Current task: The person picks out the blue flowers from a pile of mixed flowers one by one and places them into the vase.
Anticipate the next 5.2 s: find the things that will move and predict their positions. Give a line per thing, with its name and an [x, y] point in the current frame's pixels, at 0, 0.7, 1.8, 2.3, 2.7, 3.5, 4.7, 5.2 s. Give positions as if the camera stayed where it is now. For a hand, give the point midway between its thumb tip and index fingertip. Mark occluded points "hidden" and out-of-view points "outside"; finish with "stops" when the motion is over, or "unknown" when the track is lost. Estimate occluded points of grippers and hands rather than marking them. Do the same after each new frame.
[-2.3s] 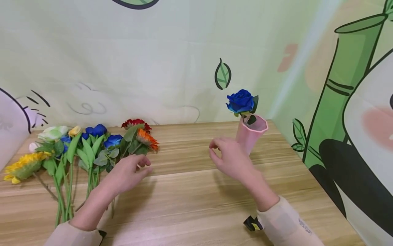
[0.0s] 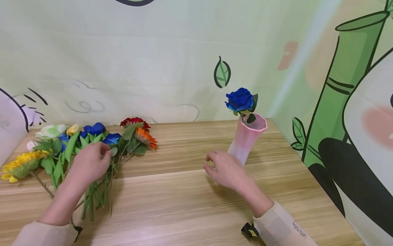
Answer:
blue tulip: [94, 140] [94, 140] hidden hidden hidden [92, 146] [105, 138] [114, 136]
left hand: [117, 148] [103, 153] unknown

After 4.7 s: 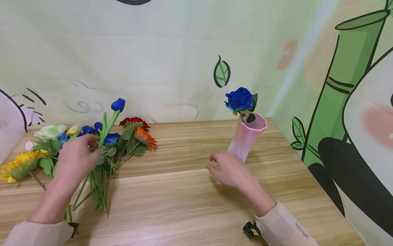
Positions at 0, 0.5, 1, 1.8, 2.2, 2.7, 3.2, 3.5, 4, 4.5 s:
blue tulip: [102, 139] [113, 137] [119, 136] [143, 138] [153, 139] [161, 142] [171, 146] [174, 148] [177, 148] [177, 149]
left hand: [105, 143] [116, 139] [122, 138] [145, 143] [154, 143] [161, 145] [171, 150] [173, 152] [177, 150] [176, 149]
right hand: [205, 161] [203, 160] [202, 161] [199, 160] [195, 160] [188, 162] [180, 162] [176, 162] [176, 164] [179, 162]

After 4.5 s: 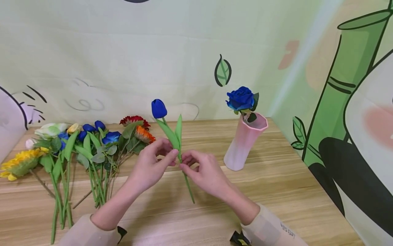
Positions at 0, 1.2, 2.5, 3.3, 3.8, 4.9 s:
blue tulip: [178, 148] [187, 144] [192, 139] [190, 134] [187, 135] [209, 112]
left hand: [177, 148] [148, 170] [145, 177] stops
right hand: [179, 161] [188, 156] [197, 146] [199, 137] [200, 135] [217, 117]

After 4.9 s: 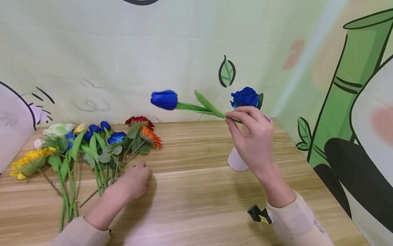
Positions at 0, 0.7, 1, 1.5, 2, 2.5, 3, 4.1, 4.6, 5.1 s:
blue tulip: [214, 113] [233, 101] [234, 101] [240, 103] [242, 107] [246, 106] [248, 113] stops
right hand: [222, 117] [234, 112] [235, 112] [239, 111] [240, 116] [238, 110] [242, 117] [244, 115] [243, 118] [243, 115]

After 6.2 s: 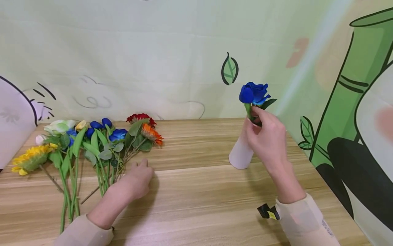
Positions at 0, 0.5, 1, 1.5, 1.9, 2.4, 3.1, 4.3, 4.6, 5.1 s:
left hand: [150, 178] [149, 179] [149, 179] [149, 178] [150, 177] [151, 175] [147, 160] [125, 163] [123, 163] [119, 162]
right hand: [242, 115] [242, 115] [242, 115] [221, 132] [211, 153] [210, 166] [211, 165] stops

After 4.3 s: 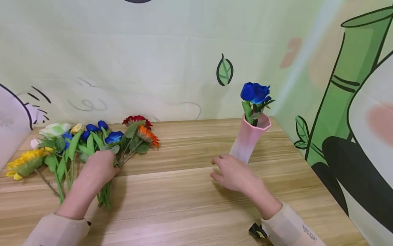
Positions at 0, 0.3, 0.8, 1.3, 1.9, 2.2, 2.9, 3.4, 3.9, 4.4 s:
blue rose with gray-green leaves: [114, 154] [114, 154] [115, 154] [118, 149] [127, 141] [134, 139] [151, 137] [162, 139] [172, 142] [177, 143]
left hand: [121, 166] [120, 166] [115, 164] [116, 158] [129, 149] [136, 148] [152, 148] [163, 149] [172, 151] [177, 151]
right hand: [209, 166] [209, 166] [209, 165] [210, 166] [208, 165] [207, 161] [198, 162] [190, 166] [178, 168] [176, 164]

